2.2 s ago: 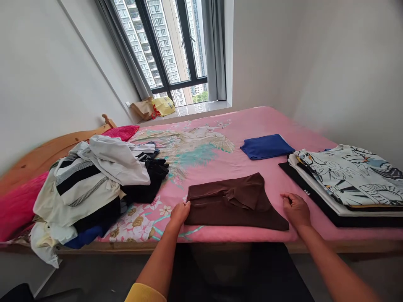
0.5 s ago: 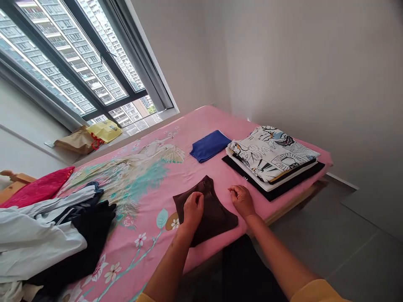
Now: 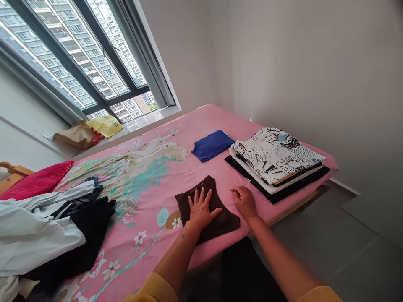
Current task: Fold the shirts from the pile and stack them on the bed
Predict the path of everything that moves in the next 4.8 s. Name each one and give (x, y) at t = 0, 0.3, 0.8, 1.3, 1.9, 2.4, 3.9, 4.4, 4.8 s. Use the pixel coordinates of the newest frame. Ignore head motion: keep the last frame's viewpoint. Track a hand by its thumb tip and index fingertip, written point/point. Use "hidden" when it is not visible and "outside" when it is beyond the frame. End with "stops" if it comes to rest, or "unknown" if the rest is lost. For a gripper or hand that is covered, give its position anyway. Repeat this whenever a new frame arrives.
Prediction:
brown shirt: (208, 211) (208, 211) (201, 216) (199, 216) (199, 216) (199, 216) (189, 227) (149, 205) (163, 222)
left hand: (220, 209)/(210, 190) (220, 210)/(206, 190) (186, 212)/(190, 204) (200, 206)/(200, 193) (185, 203)/(180, 195) (211, 250)/(203, 224) (177, 242)/(178, 234) (135, 234)/(144, 226) (151, 255)/(160, 246)
right hand: (234, 192)/(230, 191) (233, 192)/(230, 191) (199, 199)/(196, 191) (204, 203)/(199, 193) unknown

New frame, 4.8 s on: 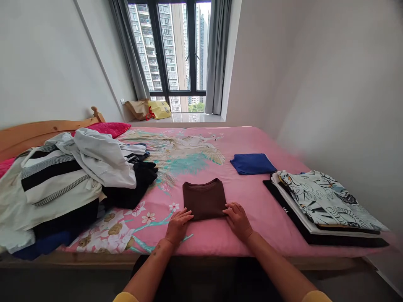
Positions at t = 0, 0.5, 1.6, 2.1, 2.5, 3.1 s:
brown shirt: (205, 200) (205, 217) (205, 217) (205, 217) (206, 219) (208, 243)
left hand: (186, 219)/(194, 217) (188, 242)/(199, 235) (204, 232)/(207, 222) (186, 226)/(180, 215) (186, 233)/(184, 232) (194, 257)/(193, 254)
right hand: (230, 216)/(224, 213) (231, 240)/(222, 232) (222, 231)/(216, 222) (231, 210)/(231, 215) (228, 233)/(232, 240) (238, 250)/(237, 252)

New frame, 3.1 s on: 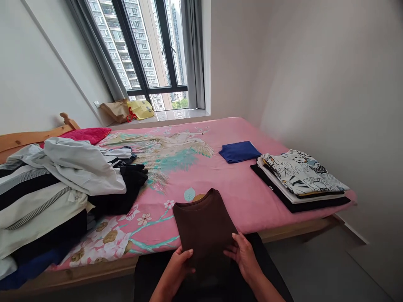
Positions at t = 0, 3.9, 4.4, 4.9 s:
brown shirt: (205, 231) (298, 170) stops
right hand: (233, 232)/(233, 234) (305, 180)/(305, 186) (304, 183)/(303, 189) (273, 193)/(270, 196)

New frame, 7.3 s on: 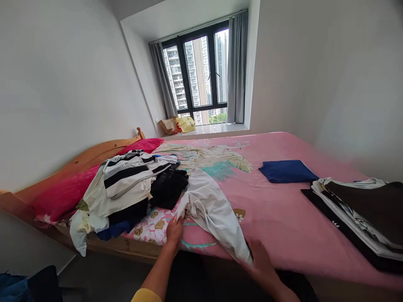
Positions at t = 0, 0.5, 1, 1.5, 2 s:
white T-shirt: (211, 210) (222, 219) (245, 236) (239, 223) (242, 230)

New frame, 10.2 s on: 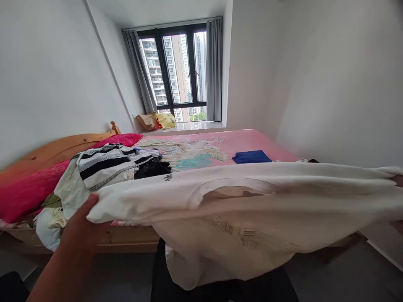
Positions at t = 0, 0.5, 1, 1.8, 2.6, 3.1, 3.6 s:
white T-shirt: (239, 218) (230, 224) (226, 229) (214, 207) (211, 215) (207, 213) (205, 213)
left hand: (109, 197)/(120, 204) (120, 197)/(126, 194) unknown

